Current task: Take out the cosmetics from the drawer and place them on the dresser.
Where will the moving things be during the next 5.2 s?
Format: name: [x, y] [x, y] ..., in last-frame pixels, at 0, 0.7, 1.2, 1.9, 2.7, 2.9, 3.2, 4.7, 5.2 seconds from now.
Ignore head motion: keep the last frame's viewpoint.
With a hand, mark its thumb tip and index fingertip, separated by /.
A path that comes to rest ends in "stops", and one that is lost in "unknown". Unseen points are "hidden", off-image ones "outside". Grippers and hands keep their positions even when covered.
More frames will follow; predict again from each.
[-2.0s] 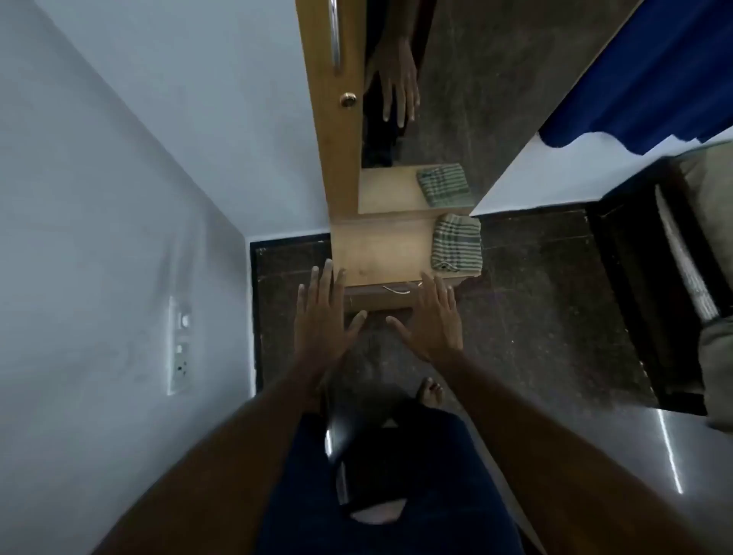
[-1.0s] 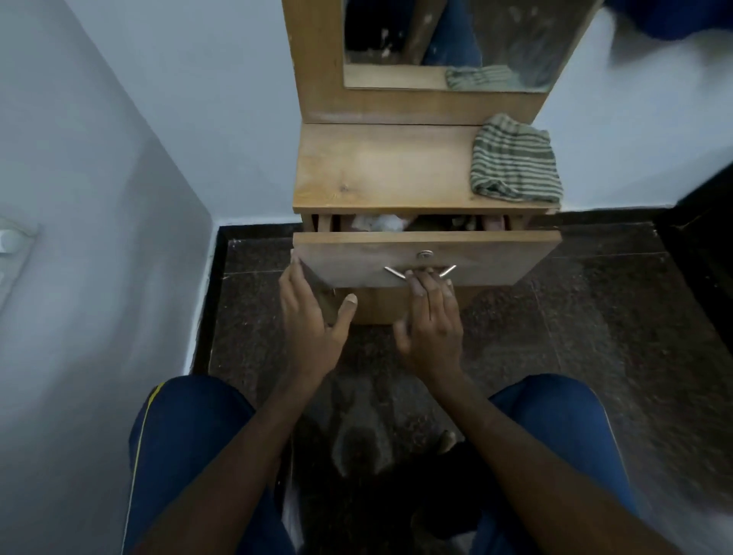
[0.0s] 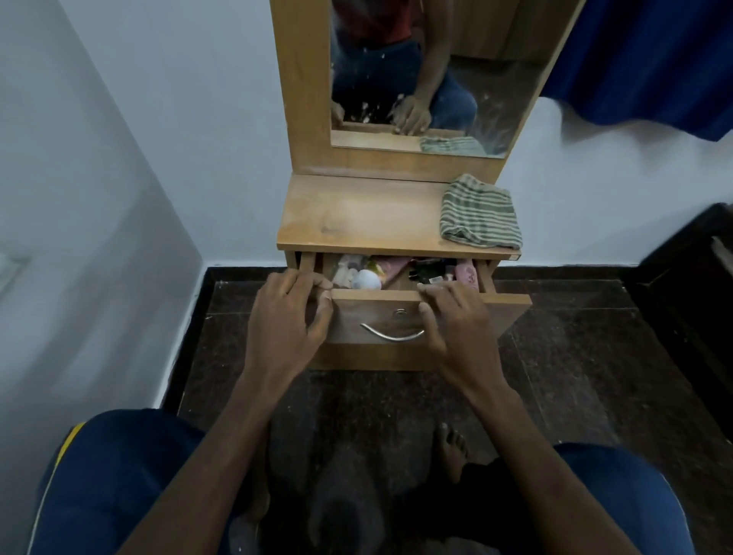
wooden dresser drawer: [401, 302] [397, 344] stops
pink Vaseline lotion tube: [383, 271] [383, 271] [402, 309] [343, 218] [300, 134] stops
clear plastic box of white items: [345, 272] [345, 272] [345, 272] [345, 272] [345, 272] [345, 272] [345, 272] [372, 199] [355, 166]
left hand: [321, 296]/[322, 288] [352, 316]/[350, 319] [399, 343]/[371, 329] [353, 278]/[335, 265] [317, 177]/[295, 165] [320, 177]/[289, 162] [343, 249]/[344, 245] [307, 186]/[321, 194] [349, 228]/[348, 238]
right hand: [425, 308]/[424, 291] [420, 321]/[435, 336] [408, 349]/[411, 354] [402, 356]/[415, 366] [391, 348]/[404, 354] [392, 348]/[403, 353] [395, 334]/[401, 339] [402, 224]/[404, 217] [384, 181]/[379, 180]

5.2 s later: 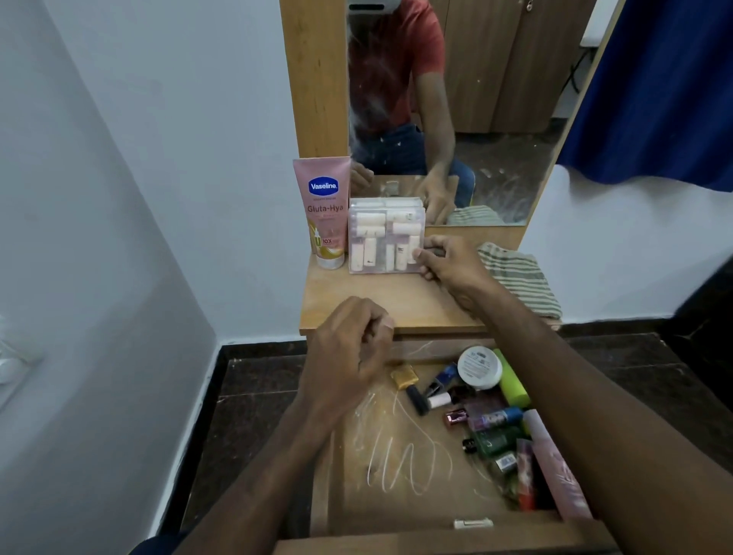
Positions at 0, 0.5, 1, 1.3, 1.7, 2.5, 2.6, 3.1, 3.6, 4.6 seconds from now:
lime green bottle: [511, 381] [511, 381] [507, 375] [503, 380] [489, 379] [443, 370] [443, 369] [420, 343] [398, 323] [323, 258]
pink bottle with pale cap: [555, 465] [555, 465] [555, 465] [555, 465] [560, 479] [570, 508] [554, 492] [478, 412] [465, 355] [349, 251]
round white jar: [480, 367] [480, 367] [480, 367] [474, 367] [465, 374] [376, 427] stops
left hand: [383, 315]/[381, 326] [406, 356]/[405, 355] [402, 393]/[430, 370] [411, 393]/[434, 371] [422, 385]/[441, 367] [441, 393]/[438, 363] [441, 392]/[436, 360] [423, 361]/[421, 342] [403, 340]/[400, 319] [334, 277]/[312, 260]
right hand: [417, 253]/[411, 251] [444, 270]/[448, 267] [516, 389]/[511, 364] [491, 389]/[493, 354] [471, 405]/[480, 353] [510, 461]/[513, 426] [500, 452]/[495, 413] [455, 387]/[453, 376] [452, 363]/[452, 341] [351, 270]/[358, 256]

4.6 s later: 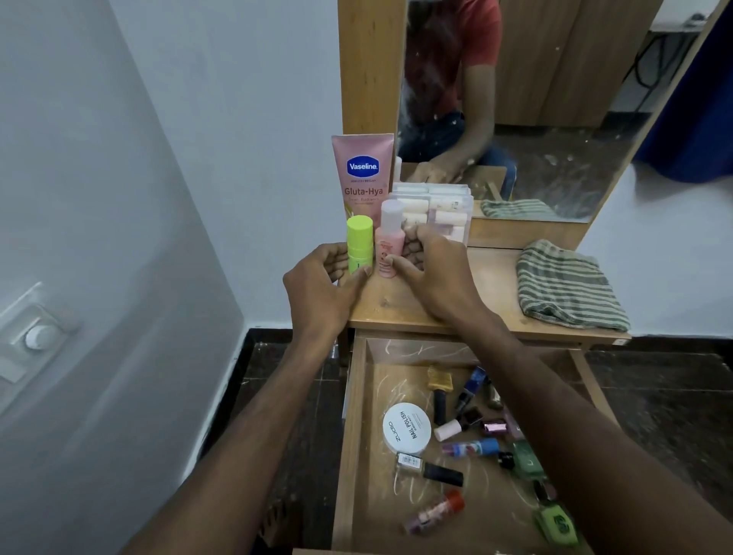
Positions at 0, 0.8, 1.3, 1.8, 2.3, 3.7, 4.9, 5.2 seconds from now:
green perfume bottle: [526, 460] [526, 460] [526, 460] [530, 456] [523, 459] [482, 367] [410, 257] [411, 253]
pink perfume bottle: [507, 427] [507, 427] [507, 427] [518, 425] [516, 429] [528, 361] [441, 253] [440, 251]
left hand: [370, 266]/[348, 246] [369, 265]/[341, 244] [450, 387]/[461, 373] [457, 416]/[470, 403] [451, 414]/[462, 402] [482, 397]/[474, 368] [410, 271]/[392, 260] [410, 265]/[395, 262]
right hand: [389, 260]/[398, 246] [388, 271]/[397, 255] [532, 396]/[528, 402] [534, 478]/[511, 405] [531, 471]/[518, 413] [480, 364]/[491, 356] [439, 275]/[453, 253] [436, 272]/[453, 257]

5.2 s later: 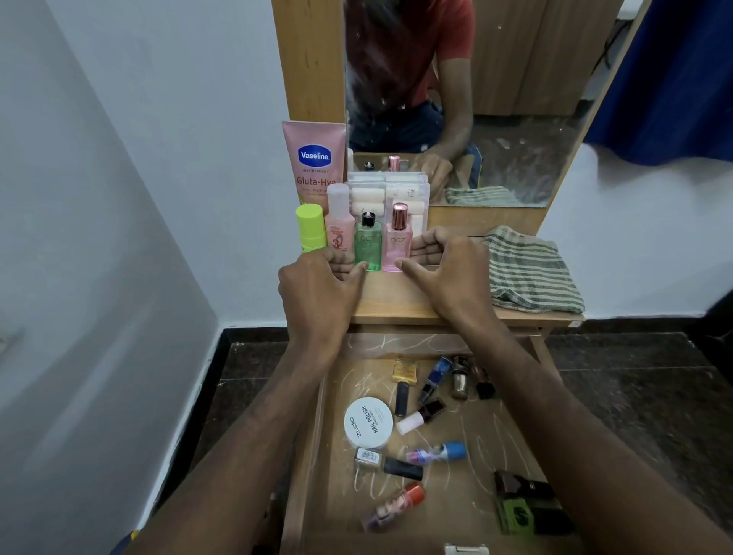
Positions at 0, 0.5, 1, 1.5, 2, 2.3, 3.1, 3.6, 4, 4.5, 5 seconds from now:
beige nail polish with black cap: [385, 463] [385, 463] [388, 464] [388, 408] [364, 303] [338, 268] [315, 261] [312, 263] [310, 263] [314, 258] [315, 257]
yellow nail polish with black cap: [403, 383] [403, 383] [403, 383] [403, 383] [404, 386] [397, 387] [364, 272] [357, 276] [346, 266] [341, 260] [341, 259]
left hand: [366, 256]/[352, 254] [395, 314]/[392, 313] [380, 480]/[400, 438] [389, 430]/[391, 404] [363, 321]/[361, 299] [334, 280]/[329, 254] [315, 272]/[306, 246] [329, 281]/[306, 256] [317, 279]/[295, 257] [320, 270]/[298, 253] [308, 268]/[288, 252]
right hand: [394, 262]/[412, 246] [416, 266]/[425, 264] [453, 436]/[450, 422] [462, 374]/[447, 375] [425, 390]/[393, 380] [400, 386]/[386, 372] [360, 288]/[373, 259] [358, 287]/[365, 263] [346, 281]/[358, 262] [348, 277]/[356, 262] [358, 289]/[359, 281]

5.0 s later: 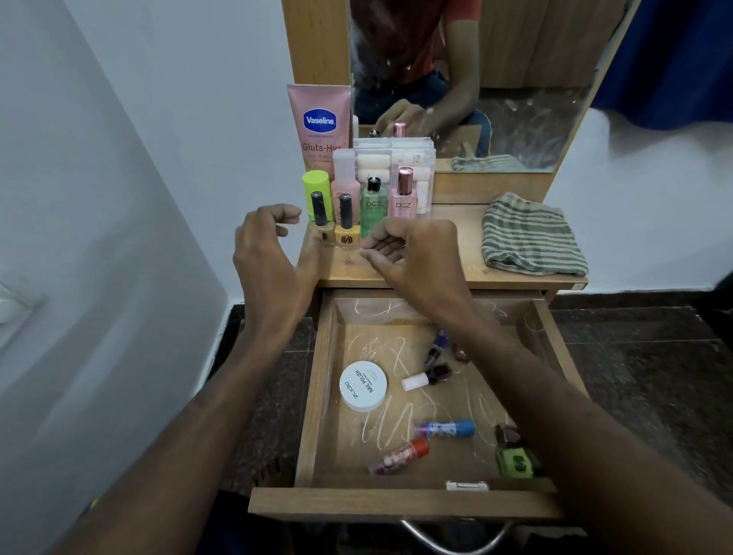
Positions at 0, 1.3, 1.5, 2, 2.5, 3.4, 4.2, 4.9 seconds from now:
green nail polish with black cap: [517, 463] [517, 463] [517, 463] [444, 388] [423, 250] [375, 222] stops
dark nail polish with white cap: [426, 378] [426, 378] [426, 378] [410, 372] [406, 352] [401, 356] [385, 256] [404, 238]
dark red nail polish with black cap: [510, 436] [510, 436] [510, 436] [510, 436] [510, 436] [510, 436] [436, 365] [433, 240]
left hand: [315, 233]/[295, 218] [417, 371]/[424, 363] [400, 349]/[412, 344] [405, 377]/[395, 359] [401, 355]/[398, 346] [396, 370]/[394, 356] [385, 274]/[378, 251] [402, 254]/[389, 228]
right hand: [364, 253]/[366, 245] [478, 348]/[469, 335] [505, 332]/[497, 335] [458, 391]/[459, 373] [428, 246]/[431, 232] [386, 248]/[406, 232] [436, 368]/[442, 354] [440, 248]/[457, 242]

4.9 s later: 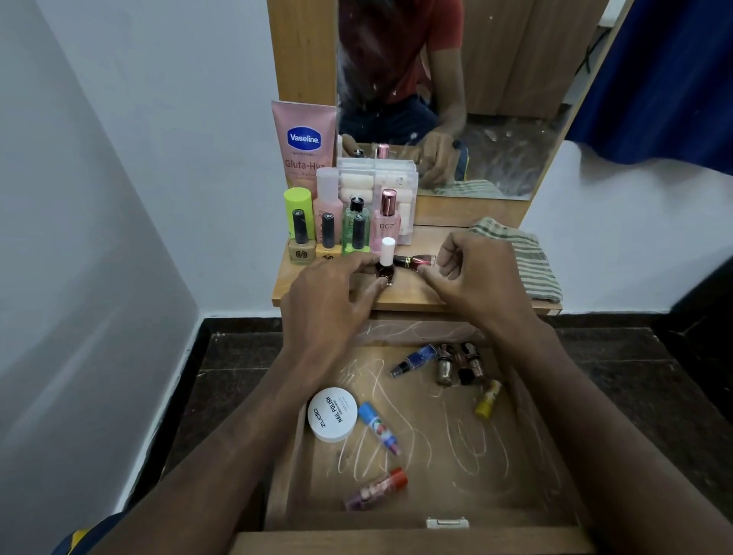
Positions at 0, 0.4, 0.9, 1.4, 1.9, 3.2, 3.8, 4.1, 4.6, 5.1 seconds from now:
dark nail polish with white cap: [386, 260] [384, 257] [382, 253] [381, 251] [380, 244] stops
dark red nail polish with black cap: [415, 262] [439, 242] [430, 238] [400, 256] [396, 250] stops
gold glitter nail polish: [444, 366] [444, 366] [444, 366] [444, 366] [444, 366] [400, 401] [367, 301] [316, 258] [307, 256] [293, 261]
brown nail polish with patterned cap: [473, 360] [473, 360] [473, 360] [473, 360] [473, 360] [452, 355] [426, 281] [353, 260] [337, 264] [333, 266]
left hand: [383, 275]/[371, 248] [379, 276]/[367, 250] [380, 271]/[366, 245] [375, 268]/[361, 257] [384, 280]/[376, 269] [407, 405]/[410, 381] [365, 306]/[371, 280] [324, 267]/[305, 246] [318, 270]/[302, 251] [301, 264]/[291, 255]
right hand: [422, 270]/[438, 265] [436, 251]/[439, 240] [425, 256]/[426, 235] [404, 276]/[410, 257] [424, 267]/[431, 267] [450, 376]/[444, 347] [422, 294]/[429, 273] [349, 274]/[361, 249] [331, 278]/[345, 263] [327, 278]/[342, 262]

